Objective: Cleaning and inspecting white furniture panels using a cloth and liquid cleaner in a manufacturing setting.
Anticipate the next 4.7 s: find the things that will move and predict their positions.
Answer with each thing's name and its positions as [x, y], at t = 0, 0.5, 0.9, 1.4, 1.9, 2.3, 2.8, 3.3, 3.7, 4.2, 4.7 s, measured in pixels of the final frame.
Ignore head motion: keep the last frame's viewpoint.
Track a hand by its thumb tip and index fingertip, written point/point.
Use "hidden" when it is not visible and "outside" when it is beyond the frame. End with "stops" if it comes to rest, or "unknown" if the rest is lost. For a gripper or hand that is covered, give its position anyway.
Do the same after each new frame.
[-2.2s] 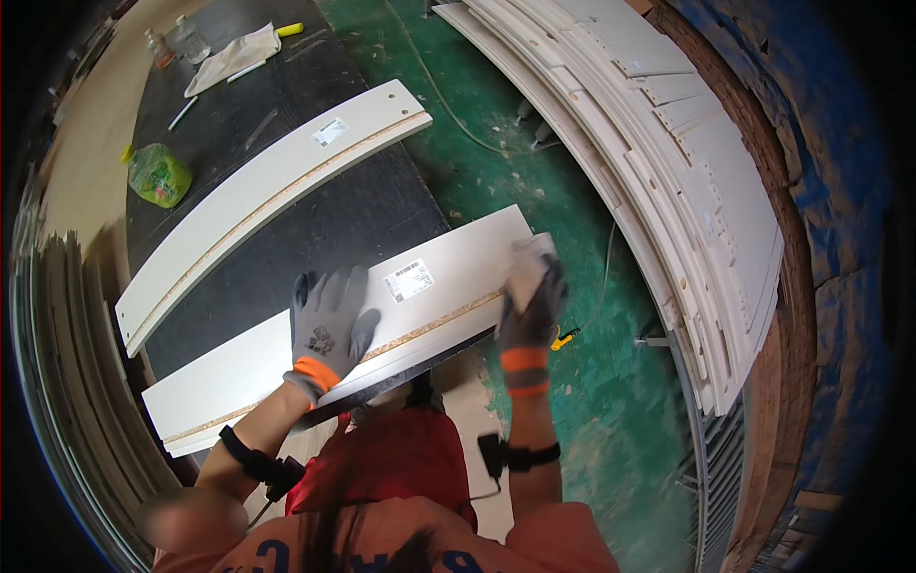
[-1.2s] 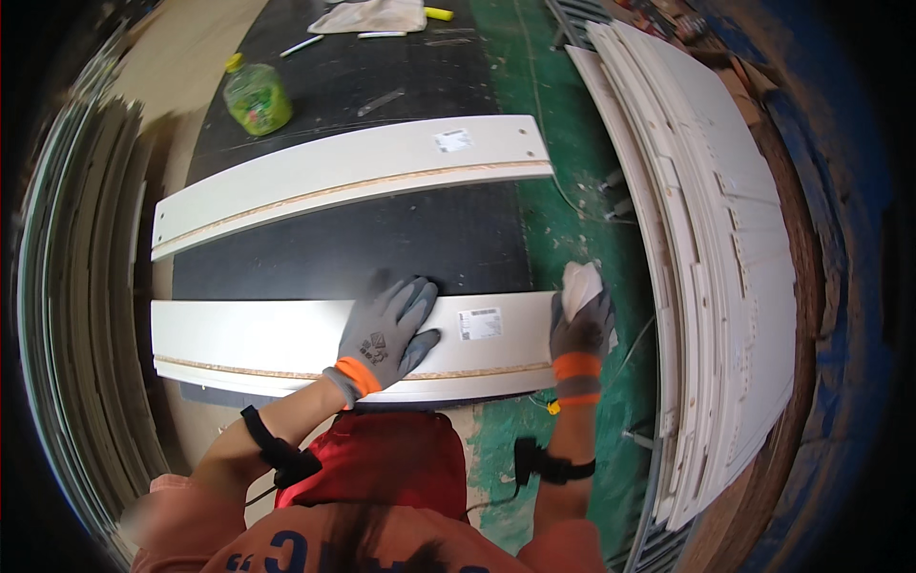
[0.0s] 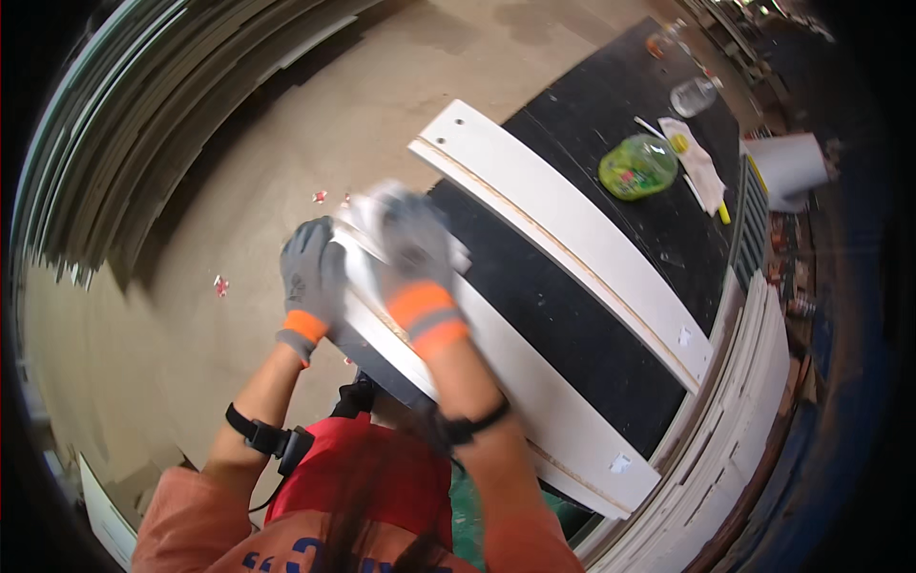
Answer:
white wiping cloth: [384, 218] [480, 303] [391, 131] [356, 215] [405, 223] [328, 256] [329, 289] [367, 342] [514, 447] [450, 382] [496, 425]
left hand: [334, 248]/[330, 229] [330, 244]/[318, 219] [445, 362]/[440, 340] [508, 365]/[509, 337] [510, 368]/[511, 342] [514, 374]/[507, 348] [515, 384]/[515, 342] [293, 349]/[296, 313] [399, 222]/[393, 175] [390, 213]/[385, 169] [387, 212]/[381, 168]
right hand: [386, 249]/[387, 220] [461, 313]/[465, 280] [386, 130]/[389, 142] [351, 245]/[356, 194] [420, 260]/[417, 210] [355, 279]/[324, 237] [355, 312]/[325, 270] [364, 367]/[365, 322] [531, 448]/[538, 434] [440, 403]/[472, 384] [490, 439]/[529, 422]

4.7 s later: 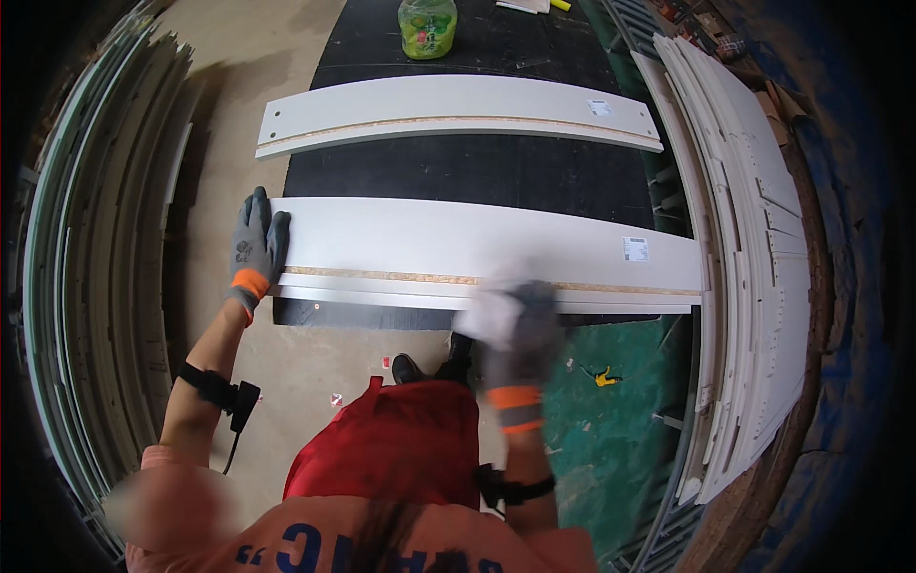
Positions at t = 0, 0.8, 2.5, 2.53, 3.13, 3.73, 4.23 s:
white wiping cloth: [494, 308] [348, 229] [710, 296] [707, 290] [719, 231] [721, 158] [542, 275]
white grooved panel with label: [479, 251] [479, 251] [458, 262] [453, 263] [443, 190] [467, 102] [467, 102]
left hand: [281, 215]/[259, 192] [272, 210]/[267, 191] [258, 227]/[259, 228] [255, 231]/[257, 231] [246, 159]/[253, 161] [219, 90]/[211, 81] [544, 265]/[556, 226]
right hand: [500, 324]/[521, 284] [345, 259]/[356, 223] [711, 296]/[692, 305] [711, 292]/[692, 304] [725, 228]/[710, 248] [733, 159]/[721, 154] [565, 288]/[579, 263]

